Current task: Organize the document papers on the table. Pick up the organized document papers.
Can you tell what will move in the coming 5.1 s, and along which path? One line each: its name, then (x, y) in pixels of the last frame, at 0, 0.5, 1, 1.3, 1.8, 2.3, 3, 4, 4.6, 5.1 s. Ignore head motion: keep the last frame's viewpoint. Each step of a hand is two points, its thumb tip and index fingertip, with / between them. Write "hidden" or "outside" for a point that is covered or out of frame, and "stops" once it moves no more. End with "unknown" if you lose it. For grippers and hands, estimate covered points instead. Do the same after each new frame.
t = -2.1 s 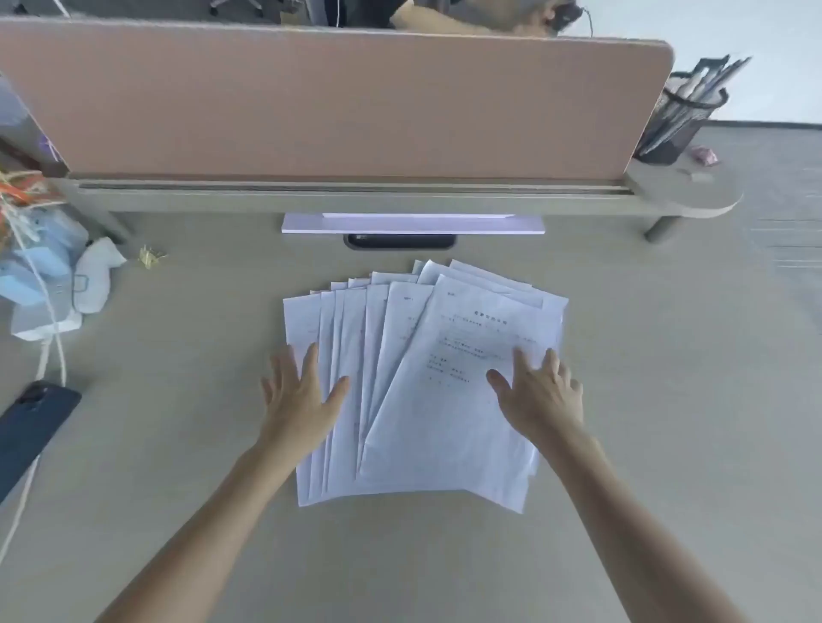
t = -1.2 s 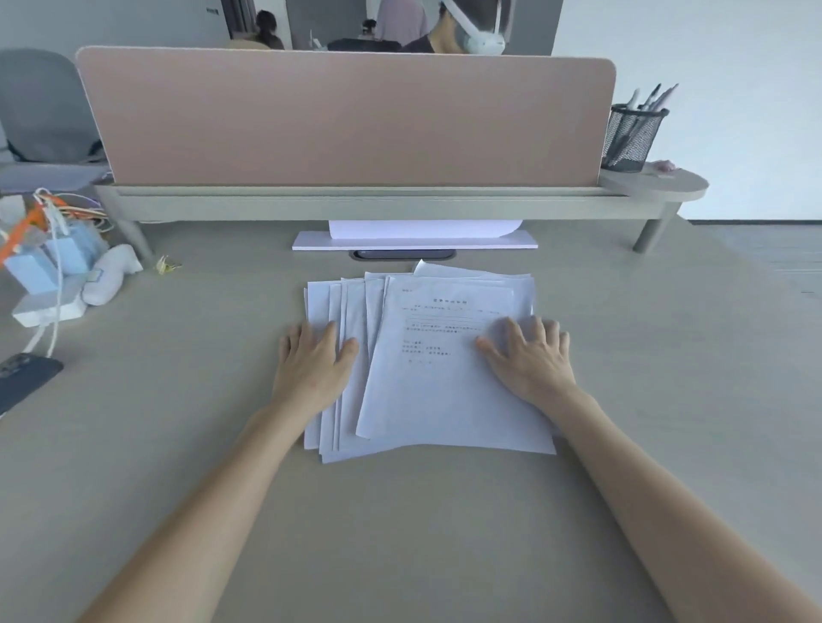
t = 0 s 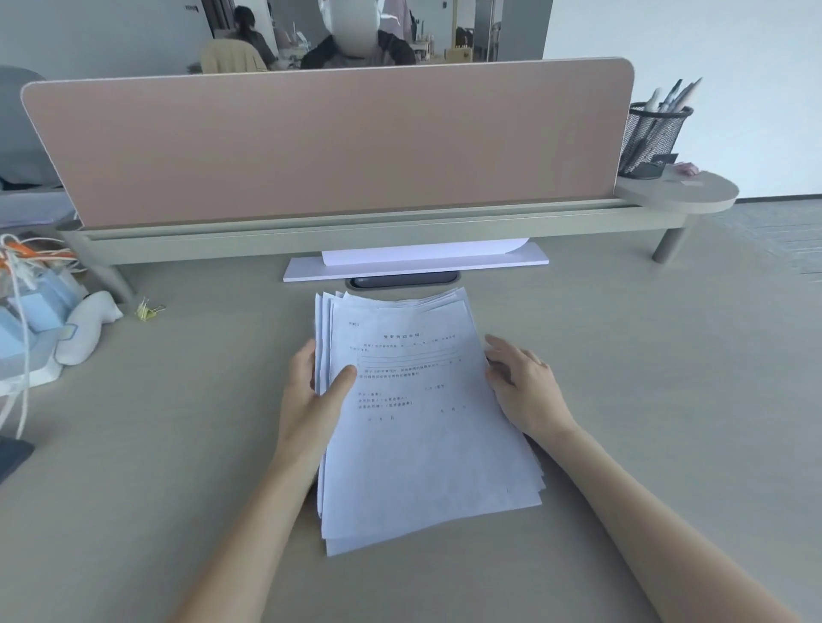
stack of white document papers: (417, 411) (412, 404) (421, 388) (397, 313) (386, 324) (395, 323) (401, 335) (404, 308) (407, 278) (419, 314)
left hand: (352, 366)/(319, 338) (364, 388)/(364, 370) (366, 377)/(368, 359) (334, 333)/(334, 311) (330, 316)/(325, 298) (328, 290)/(339, 276) (341, 329)/(357, 319) (369, 345)/(363, 337) (369, 336)/(370, 332) (391, 348)/(400, 345)
right hand: (497, 366)/(486, 339) (484, 369)/(473, 346) (486, 360)/(471, 362) (482, 305)/(470, 281) (476, 245)/(473, 221) (497, 194)/(498, 188) (495, 213)/(503, 155) (477, 308)/(477, 261) (466, 315)/(465, 303) (499, 340)/(497, 340)

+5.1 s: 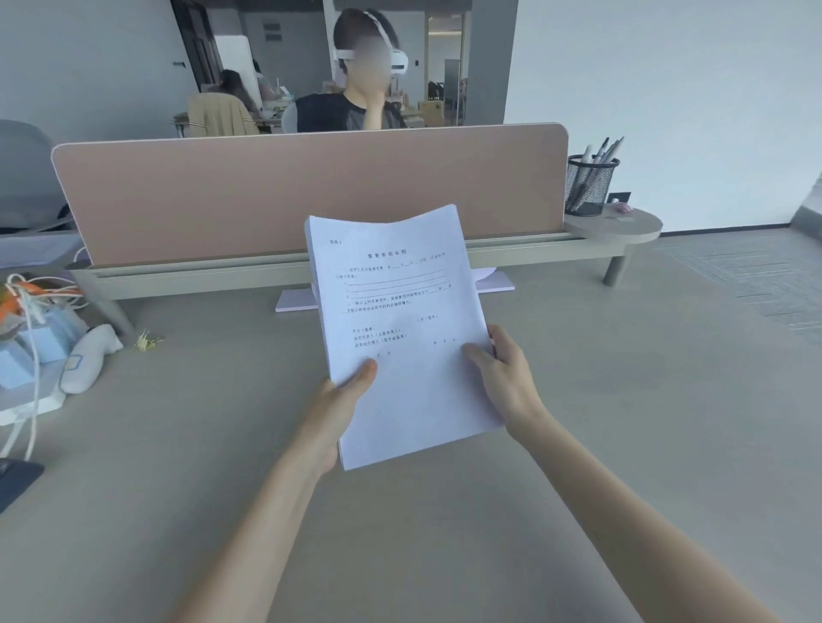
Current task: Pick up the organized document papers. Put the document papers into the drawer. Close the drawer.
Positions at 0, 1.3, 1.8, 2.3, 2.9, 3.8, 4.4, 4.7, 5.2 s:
stack of white document papers: (401, 331) outside outside outside outside outside stops
left hand: (378, 360)/(385, 359) outside outside outside outside outside outside outside outside
right hand: (470, 351)/(468, 352) outside outside outside outside outside outside outside outside

